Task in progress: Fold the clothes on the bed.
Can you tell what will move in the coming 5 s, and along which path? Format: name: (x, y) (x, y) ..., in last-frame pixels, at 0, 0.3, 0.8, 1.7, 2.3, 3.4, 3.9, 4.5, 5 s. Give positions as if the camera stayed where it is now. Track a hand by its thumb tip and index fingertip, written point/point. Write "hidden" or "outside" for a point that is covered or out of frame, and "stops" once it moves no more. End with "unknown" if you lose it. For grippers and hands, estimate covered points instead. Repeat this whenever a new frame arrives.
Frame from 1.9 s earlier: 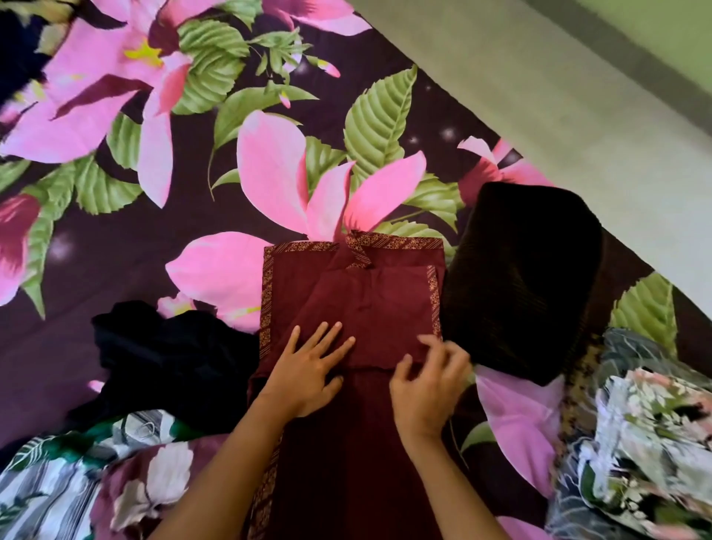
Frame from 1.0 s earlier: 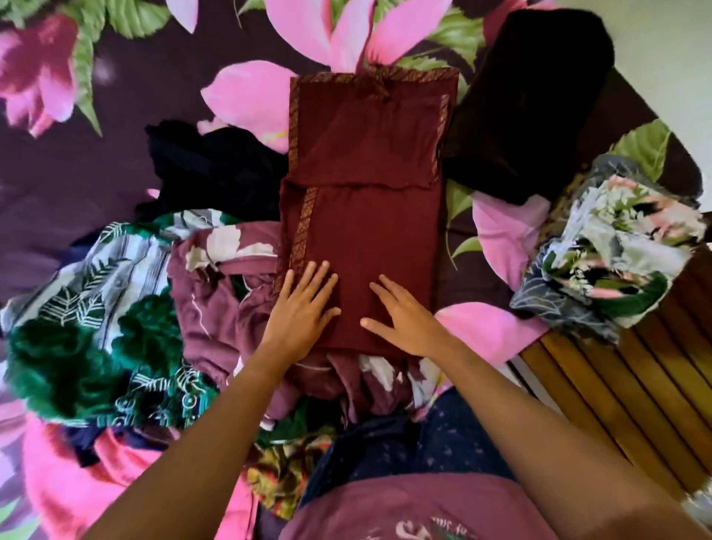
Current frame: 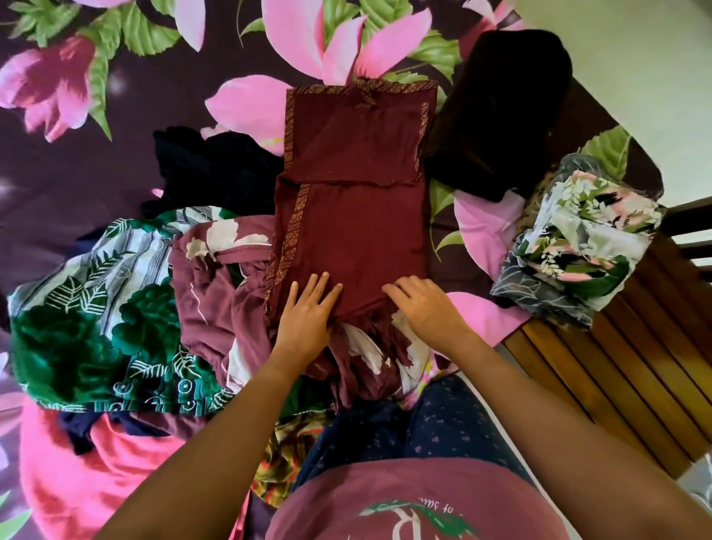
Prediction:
maroon garment with gold trim: (354, 203) (355, 198) (361, 158) (357, 161) (358, 185) (357, 171) (355, 181) (426, 173) (550, 49)
left hand: (333, 315)/(338, 275) (282, 302)/(305, 281) (297, 156)/(302, 125) (323, 226)/(331, 193) (326, 203)/(323, 195) (328, 155)/(318, 138) (354, 201)/(335, 215) (416, 175)/(389, 136) (531, 76)/(522, 22)
right hand: (408, 310)/(392, 294) (411, 305)/(398, 303) (424, 178)/(419, 157) (391, 248)/(374, 213) (426, 199)/(404, 208) (344, 169)/(348, 141) (352, 175)/(352, 141) (434, 159)/(433, 133) (551, 71)/(572, 47)

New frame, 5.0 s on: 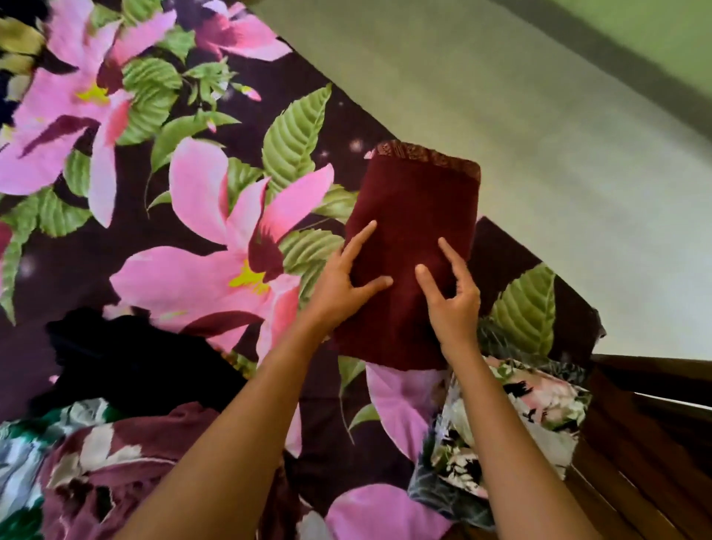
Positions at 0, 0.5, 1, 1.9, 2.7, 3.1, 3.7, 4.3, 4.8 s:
mauve pants with white flowers: (122, 462) (122, 462) (122, 462) (148, 526) outside outside outside outside outside
left hand: (392, 282)/(376, 227) (380, 312)/(369, 268) (279, 410)/(276, 391) outside outside outside unknown
right hand: (416, 271)/(436, 243) (408, 287)/(431, 257) (317, 387)/(325, 340) outside outside outside unknown

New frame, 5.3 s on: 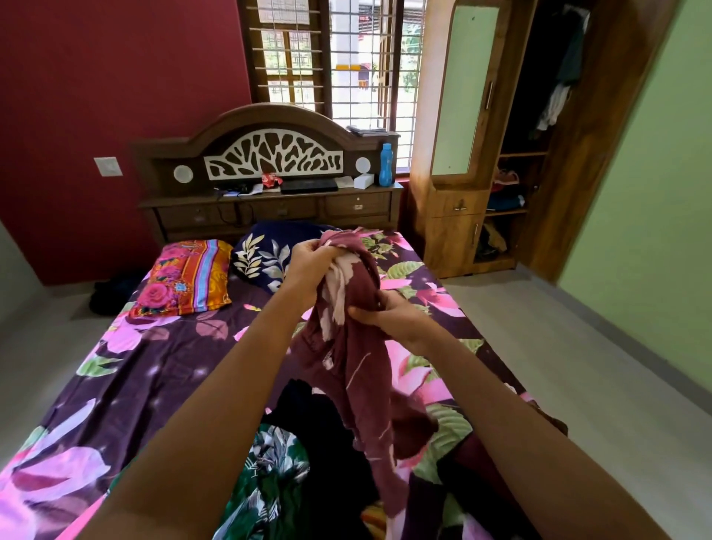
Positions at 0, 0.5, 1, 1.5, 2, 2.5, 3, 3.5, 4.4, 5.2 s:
mauve pants with white flowers: (358, 356) (364, 380) (352, 385) (364, 392) (379, 373) (380, 333) (390, 241) (391, 268) (391, 314) (391, 241)
left hand: (349, 249)/(348, 249) (346, 282)/(349, 285) (355, 264)/(346, 266) (355, 276)/(357, 270) (351, 291)/(352, 276) (317, 195)/(309, 195) outside (353, 75)/(352, 89) (348, 214)/(352, 198) (377, 107)/(373, 105)
right hand: (349, 308)/(347, 303) (392, 258)/(380, 265) (349, 314)/(356, 288) (370, 304)/(353, 284) (435, 287)/(425, 270) (454, 262)/(453, 260) (506, 68)/(505, 54) (384, 97)/(390, 110) (425, 193)/(423, 187) (462, 104)/(455, 102)

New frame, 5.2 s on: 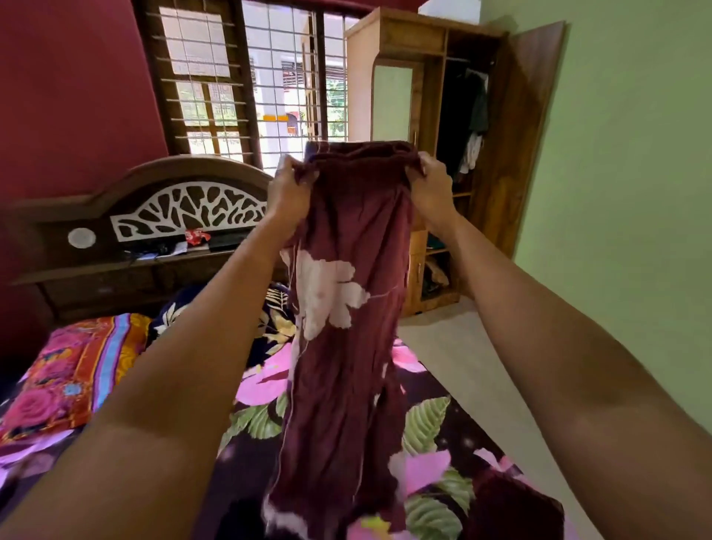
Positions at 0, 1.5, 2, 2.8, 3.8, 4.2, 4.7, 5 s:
mauve pants with white flowers: (345, 334) (355, 496) outside outside outside outside outside outside
left hand: (310, 175)/(305, 173) outside outside outside outside outside outside outside
right hand: (410, 170)/(400, 167) (417, 537)/(410, 538) outside outside outside outside outside outside

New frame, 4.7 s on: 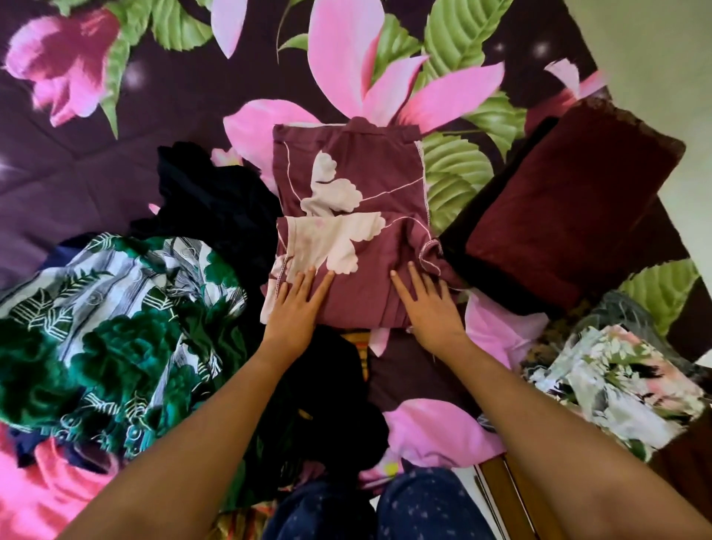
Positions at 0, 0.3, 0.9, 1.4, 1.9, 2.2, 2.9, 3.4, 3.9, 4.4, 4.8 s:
mauve pants with white flowers: (354, 228) (351, 219) (260, 254) (106, 301) hidden outside outside outside outside (47, 499) (166, 385)
left hand: (313, 314)/(321, 265) (292, 288)/(308, 247) outside unknown
right hand: (411, 322)/(395, 268) (432, 295)/(403, 255) (649, 170)/(664, 67) outside unknown

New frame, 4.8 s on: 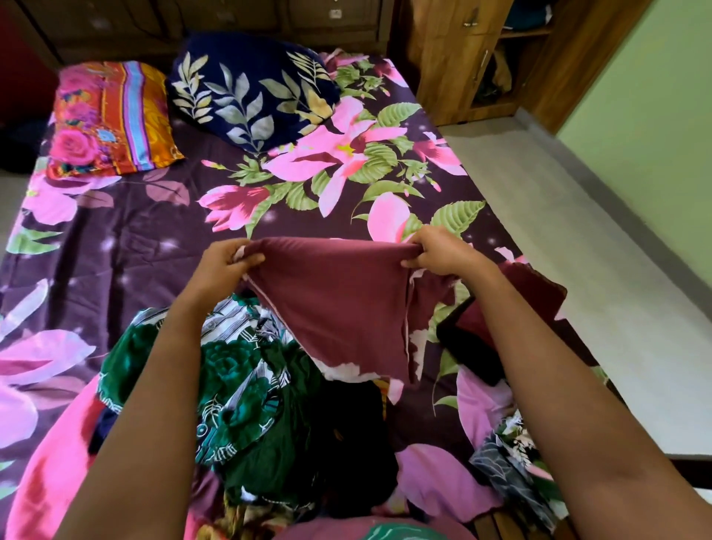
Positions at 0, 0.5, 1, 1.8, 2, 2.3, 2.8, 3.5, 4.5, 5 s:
mauve pants with white flowers: (347, 301) (254, 291) (264, 441) (273, 374) (274, 374) (275, 375) (274, 376) (270, 354) (272, 400) (284, 391)
left hand: (260, 259)/(266, 257) (157, 323)/(158, 303) (192, 517)/(198, 510) (215, 375)/(211, 365) (235, 406)/(230, 405) (261, 415)/(246, 431) (276, 405)/(277, 407) (237, 372)/(198, 366) (253, 419)/(231, 429) (263, 397)/(245, 400)
right hand: (405, 266)/(417, 267) (337, 315)/(321, 288) (344, 483)/(347, 481) (291, 356)/(290, 329) (271, 392)/(270, 358) (269, 372)/(271, 350) (254, 370)/(266, 339) (273, 323)/(269, 312) (259, 387)/(258, 363) (266, 391)/(261, 350)

